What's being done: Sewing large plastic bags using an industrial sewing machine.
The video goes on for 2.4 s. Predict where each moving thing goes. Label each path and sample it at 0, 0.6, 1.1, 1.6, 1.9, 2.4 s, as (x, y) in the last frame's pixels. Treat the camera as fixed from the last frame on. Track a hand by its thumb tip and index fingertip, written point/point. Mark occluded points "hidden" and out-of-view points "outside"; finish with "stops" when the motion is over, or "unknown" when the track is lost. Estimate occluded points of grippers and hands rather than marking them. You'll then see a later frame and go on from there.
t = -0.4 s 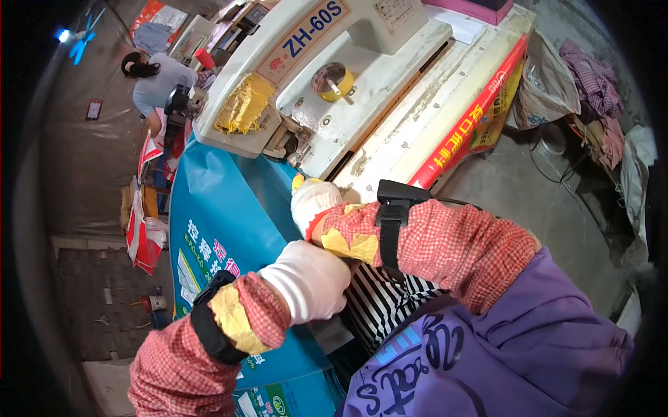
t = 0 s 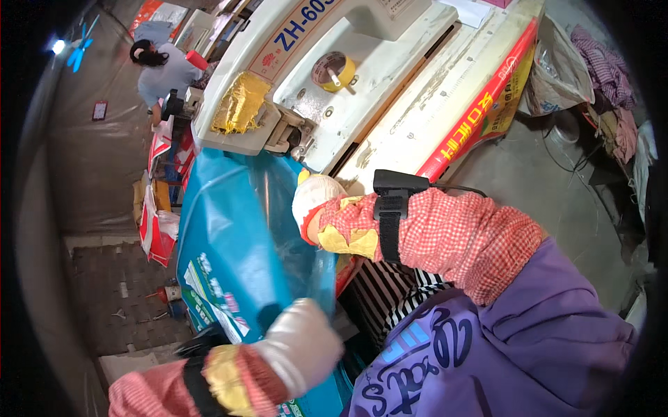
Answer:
large teal printed plastic bag: (244, 242) (244, 239) (251, 232) (270, 205) (239, 223) (196, 200)
left hand: (311, 348)/(302, 345) (311, 368)/(284, 354) (384, 332)/(352, 324) (251, 246)/(238, 229) (354, 305)/(347, 305) (275, 179)/(271, 185)
right hand: (311, 216)/(311, 201) (303, 209)/(308, 194) (306, 205)/(315, 211) (353, 170)/(355, 180) (312, 200)/(317, 196) (295, 219)/(292, 191)

